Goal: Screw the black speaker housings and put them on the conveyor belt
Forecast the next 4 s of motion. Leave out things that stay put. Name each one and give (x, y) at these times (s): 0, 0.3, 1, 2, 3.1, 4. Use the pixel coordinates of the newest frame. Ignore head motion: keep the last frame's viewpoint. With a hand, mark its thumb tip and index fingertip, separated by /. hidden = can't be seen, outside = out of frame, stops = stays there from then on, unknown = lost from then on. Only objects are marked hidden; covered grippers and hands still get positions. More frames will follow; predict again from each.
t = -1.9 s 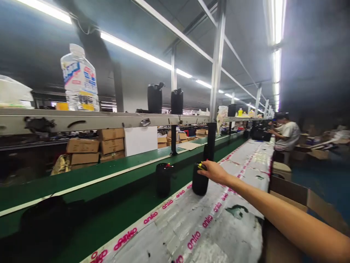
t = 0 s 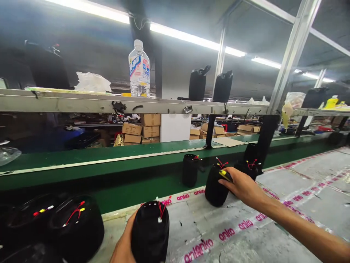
black and yellow utility knife: (225, 175) (229, 178) (176, 222) (173, 250) (169, 248) (193, 229)
black speaker housing with wires: hidden (160, 235) (158, 240) outside outside outside
right hand: (221, 178)/(222, 176) (223, 180)/(222, 175) (165, 212)/(162, 214) (175, 256)/(175, 259) (174, 257)/(174, 260) (189, 235)/(190, 249)

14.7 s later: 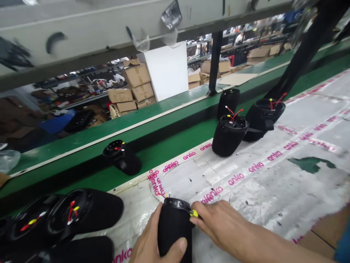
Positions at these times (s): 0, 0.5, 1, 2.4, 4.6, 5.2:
black and yellow utility knife: (194, 213) (177, 214) (180, 225) (184, 225) (85, 168) (108, 159)
black speaker housing with wires: (175, 229) (161, 223) (163, 228) (165, 233) hidden hidden
black speaker housing with wires: (124, 158) (124, 158) (124, 158) (124, 158) (100, 173) (120, 171)
left hand: (171, 231)/(158, 204) (162, 235)/(142, 199) (162, 236)/(140, 203) (168, 233)/(153, 208) unknown
right hand: (194, 219)/(197, 218) (179, 218)/(177, 215) (177, 233)/(173, 218) (187, 231)/(187, 230) (86, 179)/(87, 171) (112, 167)/(112, 163)

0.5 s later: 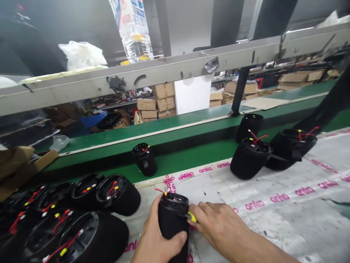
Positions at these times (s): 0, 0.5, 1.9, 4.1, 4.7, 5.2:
black and yellow utility knife: (192, 217) (198, 222) (197, 229) (122, 158) (142, 154) (212, 189)
black speaker housing with wires: (173, 224) (175, 228) (176, 234) hidden hidden (130, 212)
black speaker housing with wires: (145, 159) (145, 159) (145, 159) (127, 166) (144, 168) (194, 206)
left hand: (178, 229)/(162, 195) (180, 228)/(161, 197) (183, 229)/(171, 205) unknown
right hand: (193, 221)/(192, 217) (195, 226)/(191, 215) (200, 236)/(199, 235) (122, 166)/(123, 160) (144, 161)/(144, 158) (211, 203)/(206, 203)

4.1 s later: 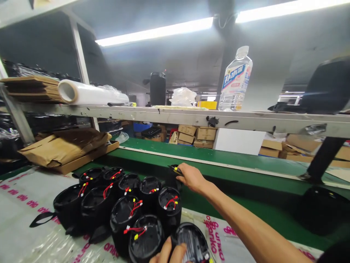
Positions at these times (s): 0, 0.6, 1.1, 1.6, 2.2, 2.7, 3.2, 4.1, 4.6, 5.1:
black and yellow utility knife: (178, 170) (202, 177) outside outside outside outside outside outside outside outside
black speaker housing with wires: (174, 179) (195, 192) outside outside outside outside outside outside outside outside
right hand: (176, 178)/(177, 173) (203, 185)/(203, 181) outside outside outside outside outside outside outside outside

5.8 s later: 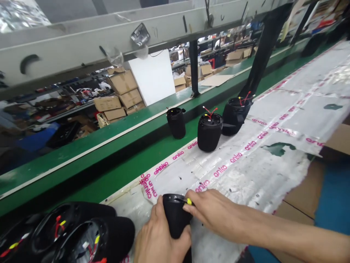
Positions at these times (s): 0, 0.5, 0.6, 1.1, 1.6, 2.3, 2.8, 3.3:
black speaker housing with wires: (177, 220) (176, 221) (176, 221) (177, 221) (177, 220) (178, 219) (173, 214) (172, 213)
left hand: (178, 225)/(161, 198) (179, 225)/(160, 197) (179, 225)/(160, 197) (180, 226)/(161, 198) (180, 226)/(161, 197) (179, 225)/(161, 194) (173, 215)/(157, 192) (173, 211)/(158, 192)

